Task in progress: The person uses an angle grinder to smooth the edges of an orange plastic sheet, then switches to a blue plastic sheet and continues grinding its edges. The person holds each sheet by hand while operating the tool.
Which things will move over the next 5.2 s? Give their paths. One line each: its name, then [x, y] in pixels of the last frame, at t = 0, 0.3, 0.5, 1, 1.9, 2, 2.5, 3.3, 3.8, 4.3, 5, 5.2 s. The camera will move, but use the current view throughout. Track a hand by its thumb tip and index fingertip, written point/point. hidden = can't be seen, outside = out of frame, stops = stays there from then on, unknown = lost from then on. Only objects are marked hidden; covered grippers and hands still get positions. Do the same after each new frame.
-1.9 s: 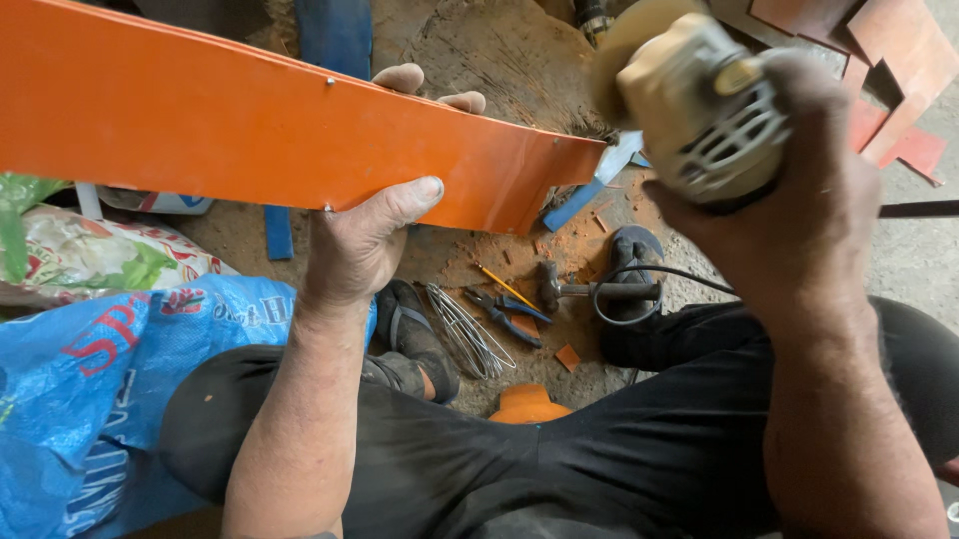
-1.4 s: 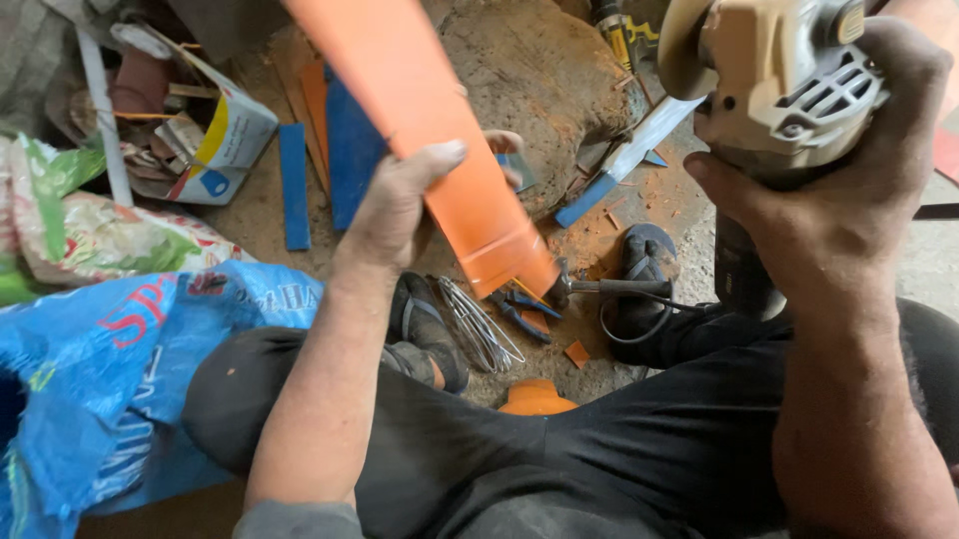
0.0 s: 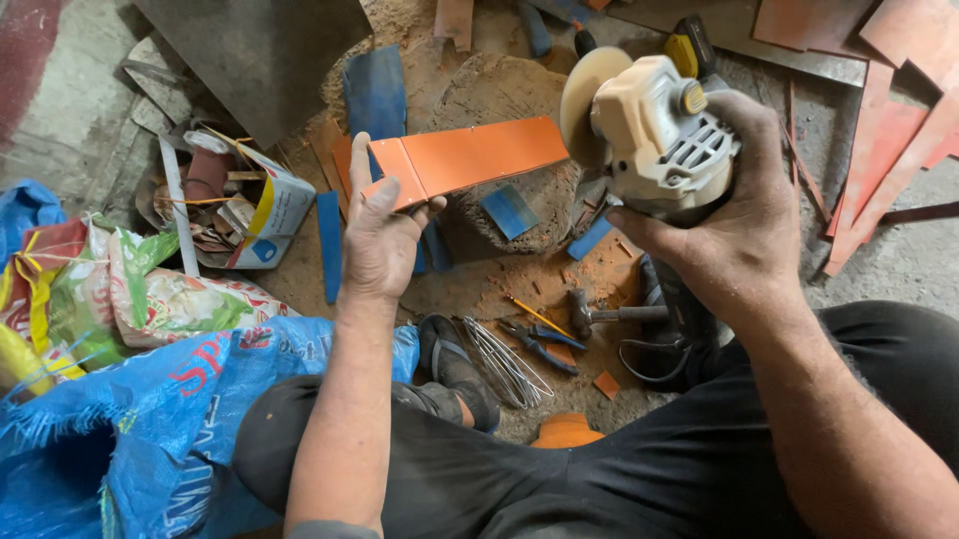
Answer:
long orange plastic sheet: [468, 157] [465, 157] [467, 175] [491, 124] [489, 107] stops
angle grinder: [662, 138] [650, 143] [637, 163] [560, 192] [543, 201] [543, 201] [540, 203] [540, 202] [539, 199] [543, 192] stops
left hand: [387, 183]/[365, 132] [405, 171]/[378, 126] [369, 164]/[384, 129] [356, 143]/[386, 97] [385, 146]/[387, 99] [384, 146]/[386, 97] [387, 147]/[389, 99] [395, 146]/[391, 101] [400, 149]/[393, 102] [406, 151]/[398, 106] stops
right hand: [608, 217]/[698, 114] [603, 219]/[686, 113] [593, 233]/[661, 124] [564, 263]/[590, 137] [550, 256]/[571, 141] [548, 258]/[571, 141] [550, 263]/[570, 143] [548, 261]/[566, 145] [545, 259]/[564, 141] stops

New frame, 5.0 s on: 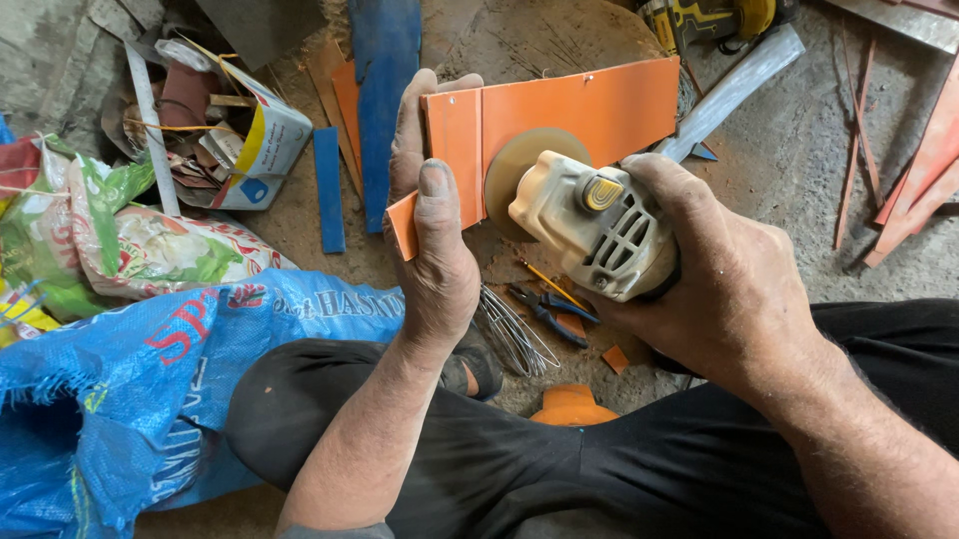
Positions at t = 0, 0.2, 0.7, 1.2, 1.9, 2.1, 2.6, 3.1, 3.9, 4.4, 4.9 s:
long orange plastic sheet: [542, 118] [543, 117] [545, 112] [543, 108] [486, 152] [487, 152] [489, 158] [491, 161] [492, 169] stops
angle grinder: [592, 225] [594, 223] [598, 218] [604, 210] [607, 208] [609, 206] [613, 203] [618, 198] [621, 197] [624, 195] [627, 189]
left hand: [433, 176]/[424, 98] [437, 175]/[427, 100] [440, 180]/[434, 102] [442, 177]/[438, 106] [444, 185]/[444, 112] [448, 184]/[447, 112] [451, 186]/[454, 113] [451, 189]/[458, 116] [452, 191]/[462, 123] stops
right hand: [591, 295]/[636, 168] [589, 294]/[638, 161] [590, 289]/[646, 153] [590, 278]/[648, 151] [593, 281]/[654, 148] [597, 279]/[656, 146] [600, 279]/[664, 142] [605, 274]/[669, 136] [600, 271]/[665, 138] stops

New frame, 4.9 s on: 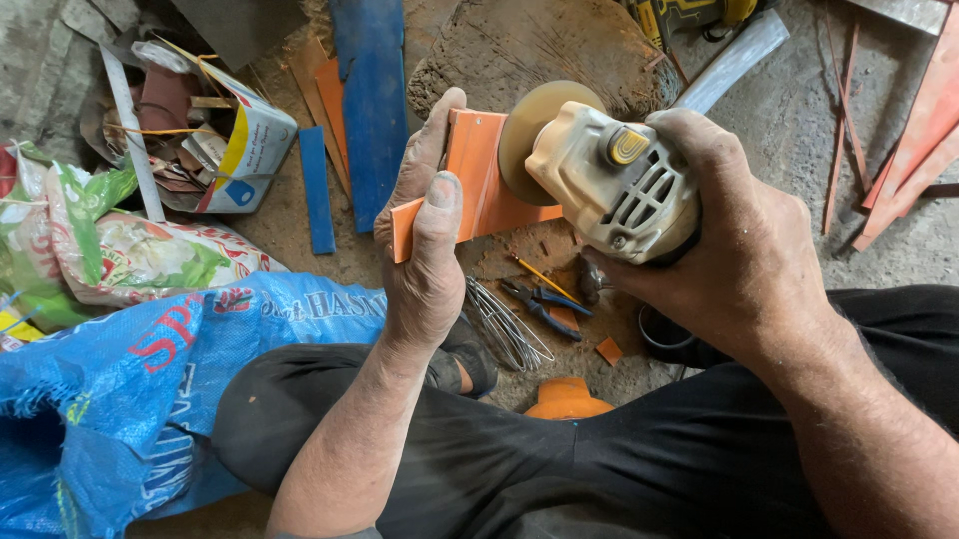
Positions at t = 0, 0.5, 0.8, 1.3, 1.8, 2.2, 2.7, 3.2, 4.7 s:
long orange plastic sheet: [482, 171] [485, 170] [481, 163] [477, 157] [473, 151] [534, 113] stops
angle grinder: [616, 181] [617, 180] [609, 190] [607, 194] [598, 201] [593, 208] [584, 214] stops
left hand: [440, 189]/[452, 121] [443, 183]/[451, 116] [434, 185]/[444, 110] [436, 181]/[442, 110] [430, 180]/[436, 107] [430, 177]/[427, 107] [422, 178]/[415, 108] [416, 173]/[404, 104] [420, 172]/[408, 104]
right hand: [590, 258]/[658, 124] [591, 257]/[656, 120] [591, 264]/[649, 125] [593, 272]/[648, 132] [586, 273]/[641, 141] [583, 278]/[635, 150] [576, 283]/[624, 153] [577, 286]/[617, 160] [582, 289]/[618, 159]

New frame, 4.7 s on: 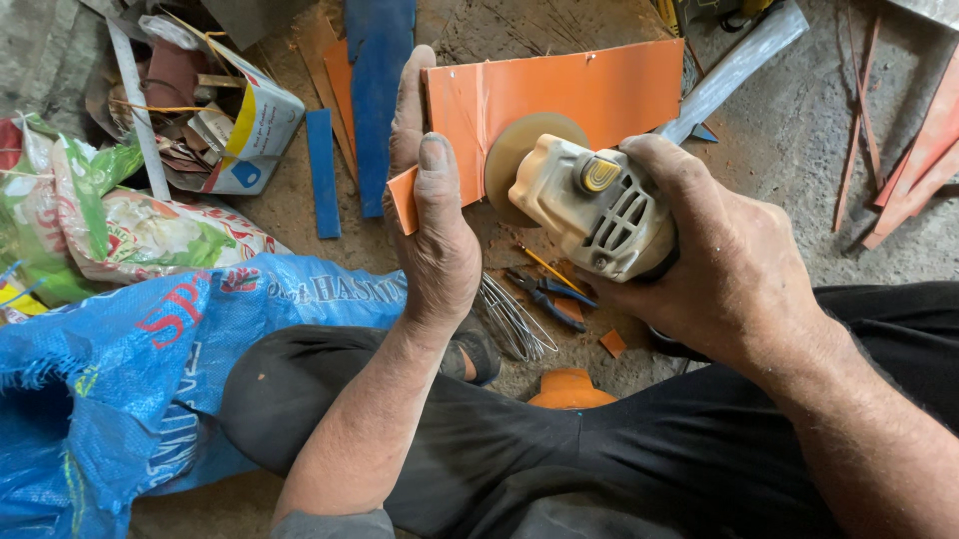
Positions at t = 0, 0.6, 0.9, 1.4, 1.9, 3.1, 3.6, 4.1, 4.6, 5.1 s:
long orange plastic sheet: [545, 102] [552, 91] [549, 95] [547, 98] [544, 101] [554, 90] [553, 83] [490, 131] [503, 146] [512, 160]
angle grinder: [592, 207] [601, 194] [596, 200] [593, 204] [590, 209] [595, 197] [600, 191] [612, 180] [636, 159] [648, 147]
left hand: [430, 153]/[419, 84] [439, 155]/[432, 83] [436, 154]/[426, 82] [430, 153]/[419, 82] [426, 153]/[414, 82] [432, 157]/[421, 82] [442, 158]/[432, 86] [451, 170]/[443, 94] [462, 174]/[463, 101] [464, 179]/[468, 102]
right hand: [591, 277]/[633, 144] [591, 269]/[646, 131] [590, 269]/[641, 135] [589, 274]/[635, 144] [588, 276]/[629, 150] [595, 270]/[645, 133] [593, 265]/[649, 132] [600, 254]/[664, 114] [612, 241]/[695, 102] [601, 225]/[693, 79]

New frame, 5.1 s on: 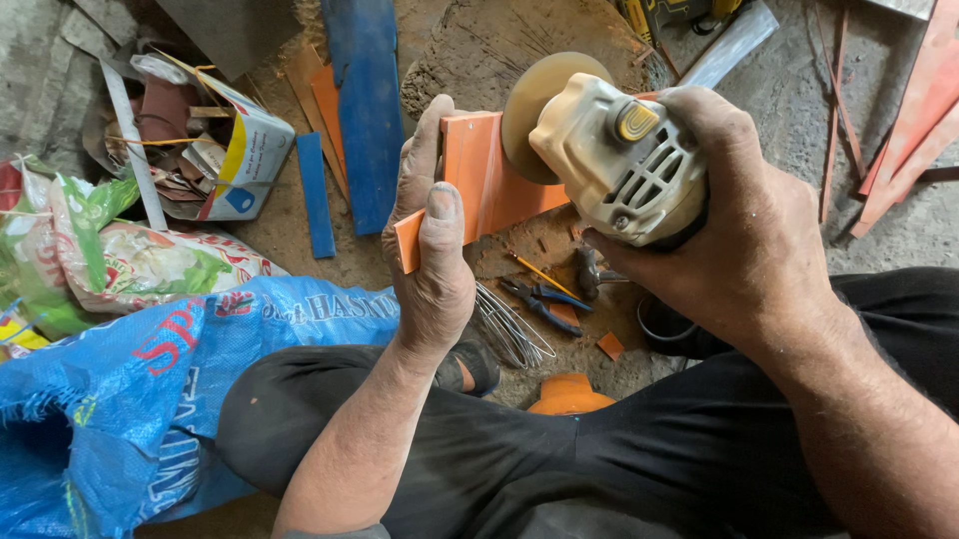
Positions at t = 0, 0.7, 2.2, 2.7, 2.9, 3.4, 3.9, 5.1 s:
long orange plastic sheet: [489, 177] [475, 165] [500, 181] [488, 183] [492, 185] [501, 192] [483, 182] [479, 182]
angle grinder: [620, 157] [603, 180] [630, 174] [607, 182] [610, 180] [616, 167] [604, 186] [601, 190]
left hand: [440, 197]/[442, 122] [432, 191]/[434, 120] [400, 168]/[432, 105] [433, 176]/[445, 115] [432, 179]/[445, 114] [430, 179]/[448, 115] [430, 181]/[447, 116] [425, 172]/[444, 109]
right hand: [582, 236]/[658, 90] [585, 255]/[646, 116] [610, 255]/[678, 113] [584, 263]/[642, 123] [588, 257]/[647, 122] [589, 253]/[658, 110] [587, 260]/[644, 130] [588, 266]/[637, 135]

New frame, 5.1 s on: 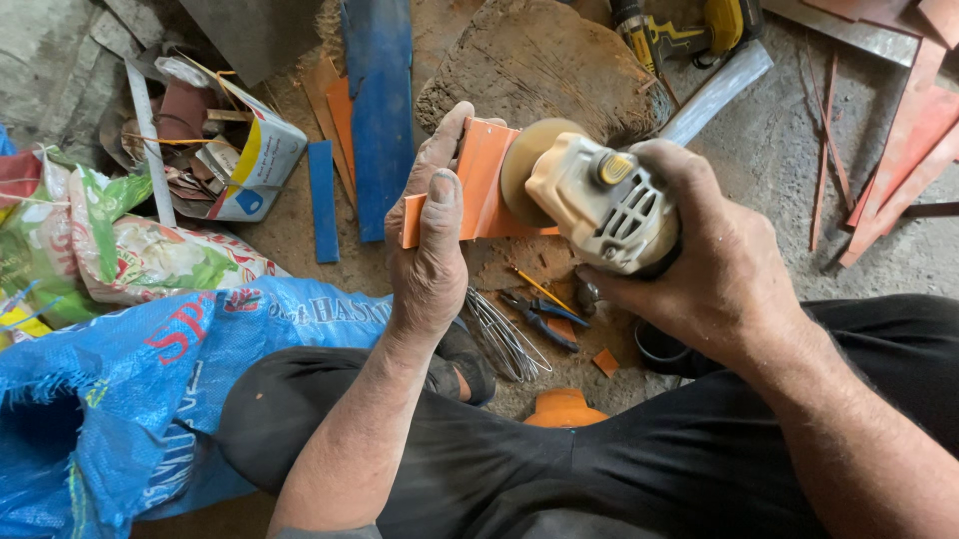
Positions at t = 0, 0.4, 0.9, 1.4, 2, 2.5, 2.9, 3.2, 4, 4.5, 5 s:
long orange plastic sheet: [491, 192] [484, 180] [529, 196] [505, 171] [533, 152] [357, 343] [371, 328] [499, 141] [519, 120] stops
angle grinder: [604, 204] [590, 222] [648, 162] [594, 207] [580, 237] [760, 150] [753, 122] [770, 130] [802, 125] [770, 119] [762, 100]
small square blue plastic piece: hidden hidden hidden hidden hidden hidden hidden [504, 205] [504, 205] [500, 199] [470, 178]
left hand: [444, 179]/[461, 124] [440, 176]/[458, 121] [420, 175]/[456, 120] [410, 170]/[438, 108] [395, 144]/[436, 98] [346, 129]/[434, 120] [355, 138]/[402, 127] [413, 136]/[414, 128] [473, 168]/[440, 171] [520, 165]/[453, 163] [464, 138]/[475, 115]
right hand: [590, 275]/[639, 154] [581, 289]/[624, 163] [616, 241]/[692, 117] [581, 277]/[631, 157] [584, 301]/[619, 182] [688, 237]/[817, 138] [669, 223]/[818, 109] [671, 227]/[853, 86] [685, 227]/[889, 111] [676, 208]/[865, 49] [669, 201]/[838, 38]

